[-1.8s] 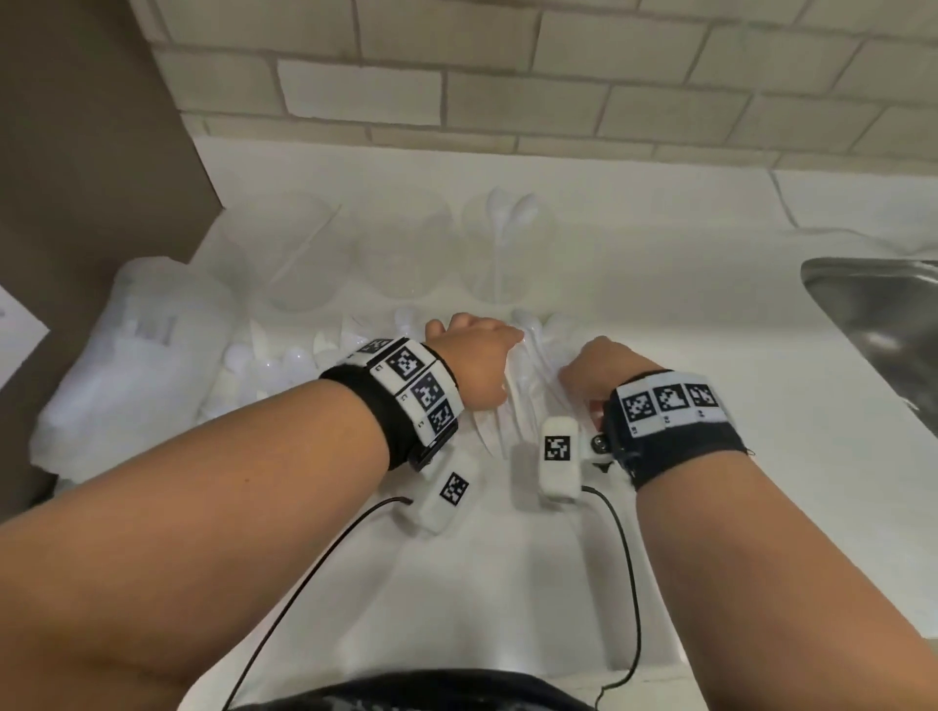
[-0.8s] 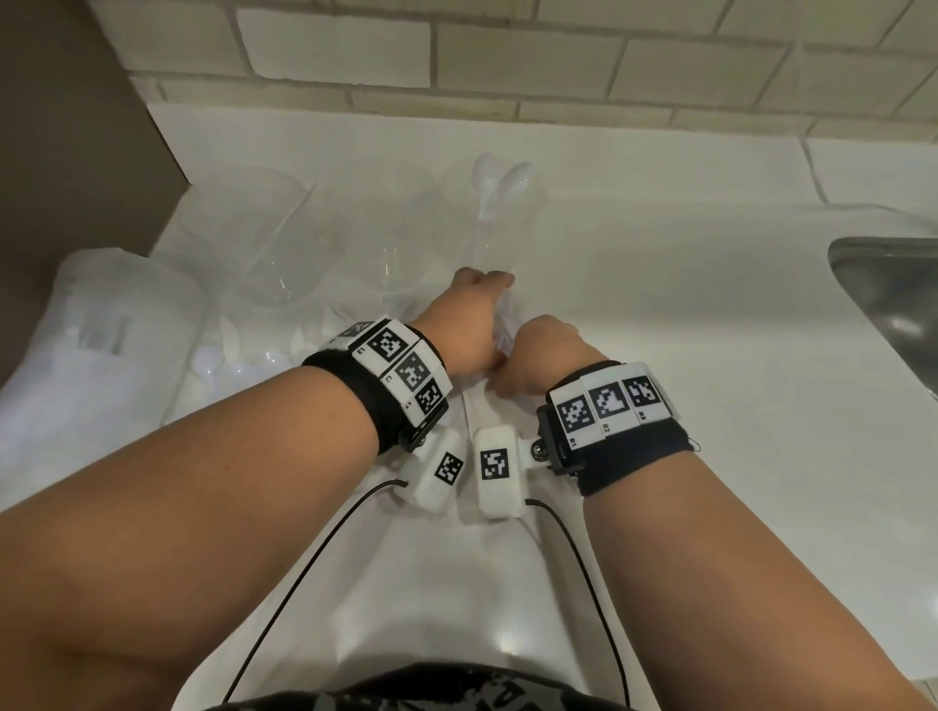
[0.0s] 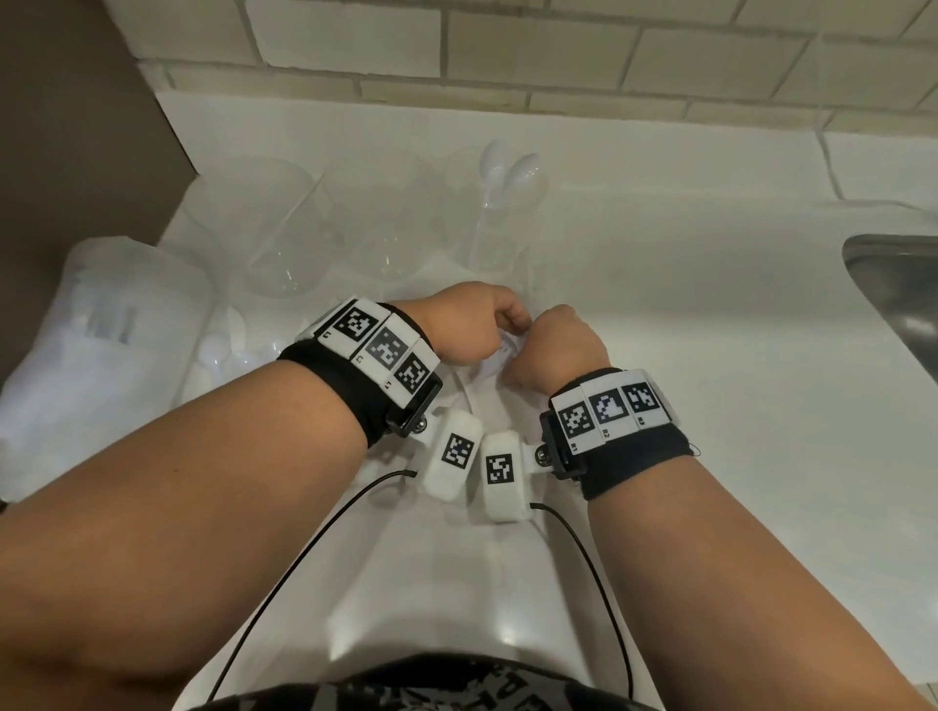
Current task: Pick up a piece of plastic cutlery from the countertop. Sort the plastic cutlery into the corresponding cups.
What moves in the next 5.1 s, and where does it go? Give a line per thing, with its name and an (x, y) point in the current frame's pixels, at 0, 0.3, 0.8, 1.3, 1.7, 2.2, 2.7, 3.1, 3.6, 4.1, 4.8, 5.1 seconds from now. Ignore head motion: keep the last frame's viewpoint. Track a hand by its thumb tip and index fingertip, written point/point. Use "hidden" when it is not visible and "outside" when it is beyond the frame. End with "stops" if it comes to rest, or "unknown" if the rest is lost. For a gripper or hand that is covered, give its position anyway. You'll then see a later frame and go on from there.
bunch of white plastic cutlery: (509, 344) (510, 333) (540, 239) (460, 52) (409, 140) (399, 171) (384, 241) (398, 240) (386, 202) (416, 102) (369, 166) (353, 194)
left hand: (478, 334)/(528, 324) (471, 315)/(514, 300) (480, 281)/(481, 286) (397, 257)/(458, 296) (378, 258)/(406, 247) (278, 161)/(344, 181) (337, 108)/(318, 116) (132, 33)/(185, 57) (364, 195)/(414, 206) (328, 200)/(397, 254) (358, 243)/(392, 225) (285, 126)/(297, 121)
right hand: (513, 366)/(549, 332) (535, 344)/(557, 327) (526, 302)/(534, 284) (417, 153)/(423, 127) (342, 198)/(375, 164) (365, 260)/(367, 231) (378, 302)/(382, 265) (400, 311)/(401, 275) (350, 269)/(354, 228) (372, 164)/(392, 133) (328, 226)/(334, 207) (331, 260)/(330, 257)

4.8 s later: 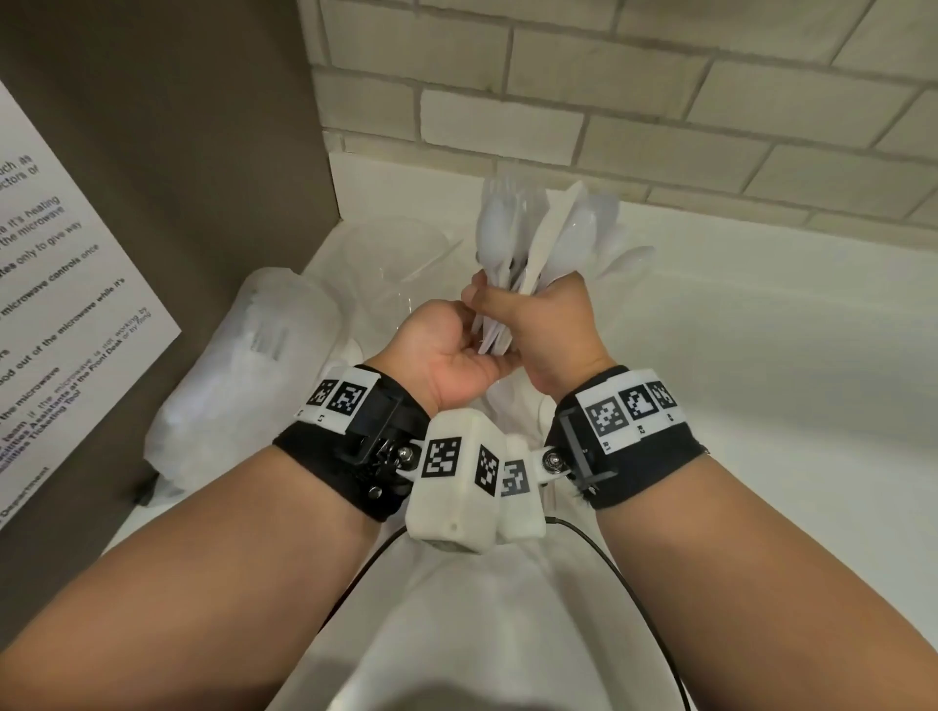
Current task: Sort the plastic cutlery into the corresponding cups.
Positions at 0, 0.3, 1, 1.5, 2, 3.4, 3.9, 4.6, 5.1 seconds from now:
bunch of white plastic cutlery: (525, 252) (507, 274) (447, 253) (314, 238) (376, 269) (365, 287) (319, 247) (294, 259) (297, 278)
few white plastic knives: hidden hidden hidden (323, 224) (395, 262) (466, 240) (420, 285) (445, 275) (436, 99)
left hand: (487, 308)/(520, 297) (477, 220)/(465, 205) (453, 203)/(405, 173) (402, 254)/(391, 251) (420, 279)/(430, 289) (392, 259)/(402, 296) (347, 221)/(363, 245) (316, 226)/(334, 241) (322, 257)/(336, 277)
right hand: (470, 292)/(479, 278) (465, 322)/(469, 321) (419, 350)/(446, 357) (388, 324)/(402, 309) (404, 200)/(412, 211) (504, 147)/(486, 161) (394, 348)/(399, 303) (448, 313)/(427, 305) (418, 126)/(405, 118)

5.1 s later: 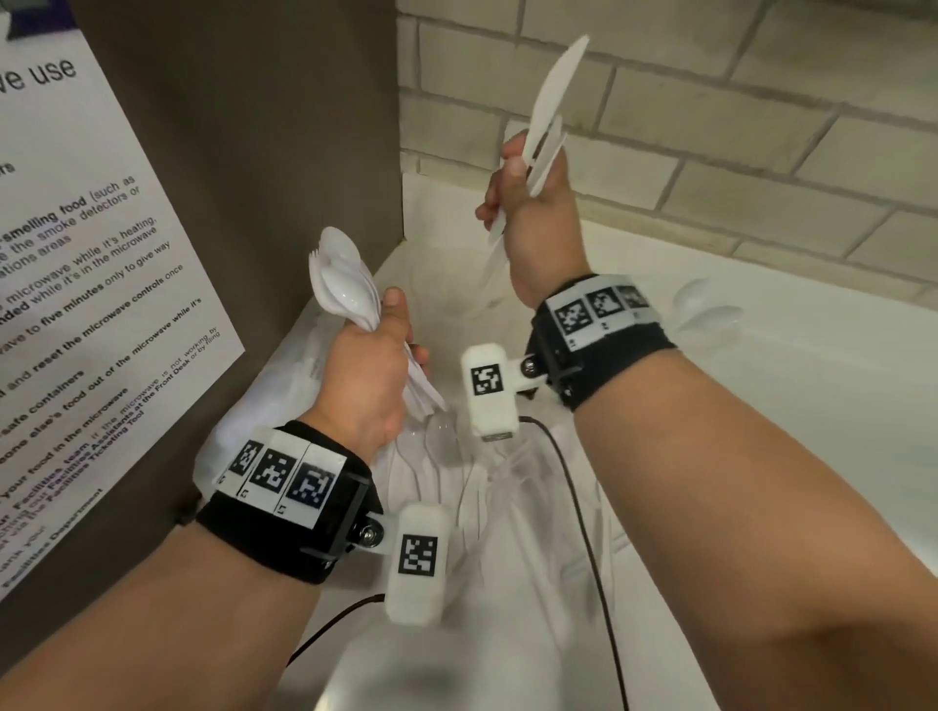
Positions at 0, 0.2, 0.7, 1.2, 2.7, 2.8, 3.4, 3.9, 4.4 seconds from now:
bunch of white plastic cutlery: (366, 308) (357, 308) (370, 313) (471, 324) (556, 337) (555, 337) (563, 348) (561, 356) (538, 336)
few white plastic knives: (539, 139) (491, 189) (481, 278) stops
few white plastic forks: hidden hidden hidden hidden (586, 311) (588, 309) (590, 315) (678, 237) (649, 280)
left hand: (395, 289)/(406, 310) (386, 287)/(397, 314) (400, 293)/(408, 313) (503, 318)/(512, 346) (567, 367)/(546, 350) (564, 367)/(545, 359) (579, 373)/(560, 358) (573, 374)/(557, 365) (566, 352)/(598, 355)
right hand: (514, 165)/(502, 156) (458, 202)/(460, 197) (500, 163)/(501, 154) (527, 265)/(530, 235) (589, 307)/(580, 290) (596, 306)/(587, 285) (589, 313)/(568, 298) (701, 207)/(695, 182) (590, 274)/(598, 280)

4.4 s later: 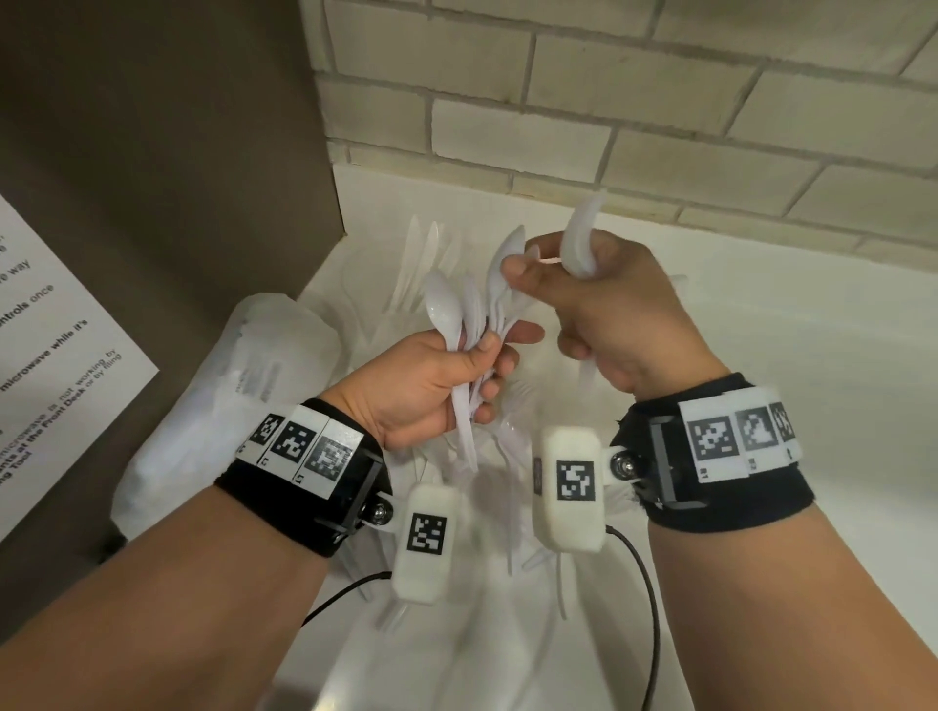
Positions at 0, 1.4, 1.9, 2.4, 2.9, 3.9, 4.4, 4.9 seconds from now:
bunch of white plastic cutlery: (472, 325) (456, 306) (457, 312) (497, 303) (509, 317) (685, 215) (624, 271) (633, 298)
few white plastic forks: (582, 257) (541, 235) hidden hidden hidden (518, 291) stops
left hand: (500, 339)/(536, 339) (468, 309)/(515, 318) (477, 311)/(505, 342) (534, 372)/(506, 372) (546, 383)/(514, 398) (496, 408)/(494, 373) (471, 533)/(499, 415) (493, 504)/(507, 452)
right hand: (514, 255)/(527, 261) (543, 220)/(532, 200) (544, 237)/(544, 186) (476, 317)/(508, 191) (507, 306)/(494, 235) (711, 203)/(696, 131) (620, 242)/(628, 204) (594, 463)/(636, 493)

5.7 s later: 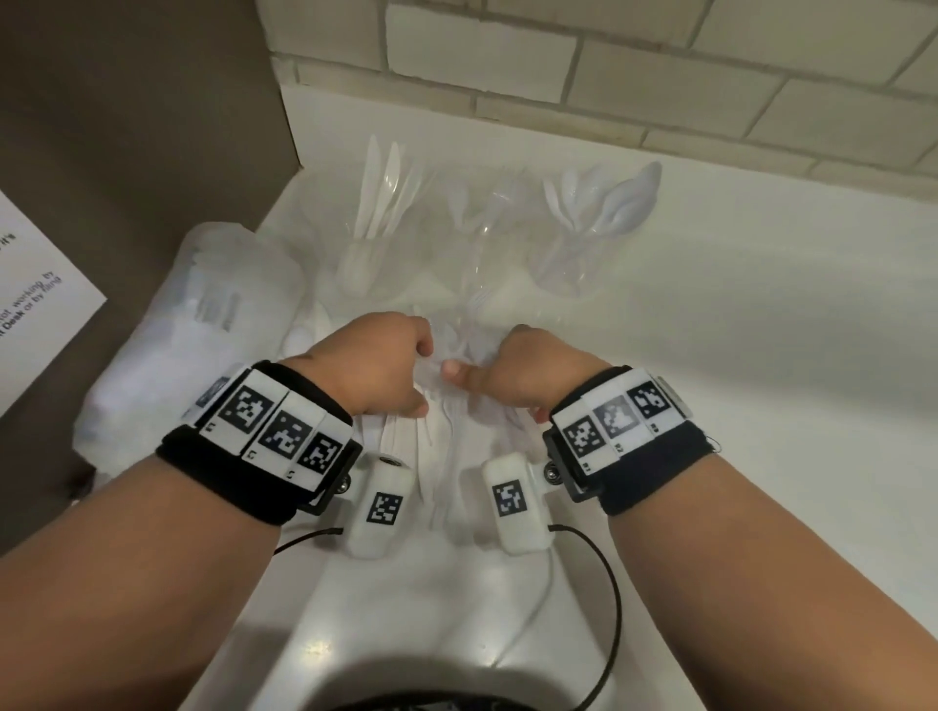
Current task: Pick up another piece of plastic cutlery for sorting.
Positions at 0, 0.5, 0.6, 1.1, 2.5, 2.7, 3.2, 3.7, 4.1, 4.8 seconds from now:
bunch of white plastic forks, spoons and knives: (451, 396) (448, 365) (452, 362) (445, 364) (461, 178) (475, 123) (372, 206) (380, 227) (414, 226) (462, 156)
left hand: (427, 408)/(430, 351) (429, 378)/(455, 325) (437, 384)/(453, 326) (403, 351)/(428, 292) (402, 304)/(405, 287) (432, 285)/(471, 334) outside (379, 133)/(330, 15) (408, 123)/(443, 132) (407, 235)/(451, 228)
right hand: (442, 366)/(506, 379) (426, 404)/(484, 348) (437, 406)/(485, 347) (461, 397)/(484, 347) (466, 272)/(464, 250) (449, 234)/(449, 211) (391, 302)/(389, 281) (387, 333)/(375, 284) (374, 289)/(393, 295) (394, 202)/(411, 154)

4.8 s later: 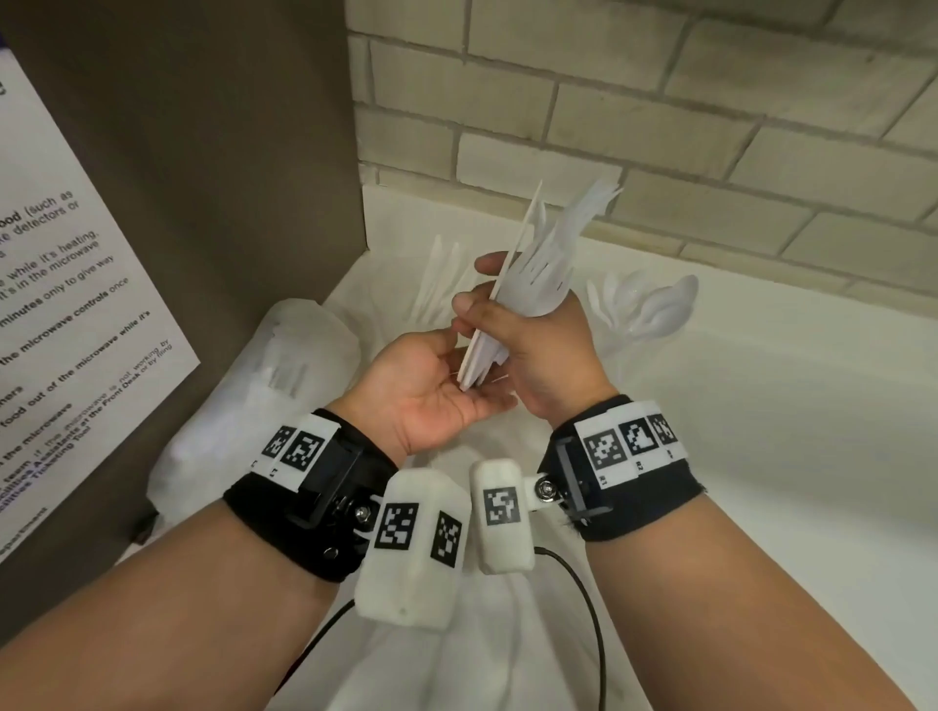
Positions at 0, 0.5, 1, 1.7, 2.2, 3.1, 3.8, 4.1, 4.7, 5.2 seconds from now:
bunch of white plastic forks, spoons and knives: (525, 279) (491, 302) (452, 330) (462, 325) (462, 350) (454, 309) (438, 291) (434, 286) (439, 286) (423, 310)
white plastic knife: hidden hidden hidden hidden hidden hidden hidden (451, 306) (462, 291) (563, 152)
left hand: (464, 329)/(503, 325) (476, 256)/(452, 213) (465, 268)/(450, 233) (509, 327)/(467, 206) (495, 299)/(465, 253) (507, 338)/(505, 350) (459, 327)/(426, 321) (449, 333)/(422, 312) (451, 341)/(426, 317) (444, 335)/(429, 338)
right hand: (460, 307)/(478, 269) (453, 341)/(462, 341) (415, 409)/(443, 413) (424, 407)/(422, 388) (429, 425)/(435, 405) (418, 430)/(432, 444) (433, 298)/(464, 263) (429, 285)/(463, 276) (447, 263)/(479, 287) (639, 97)/(623, 99)

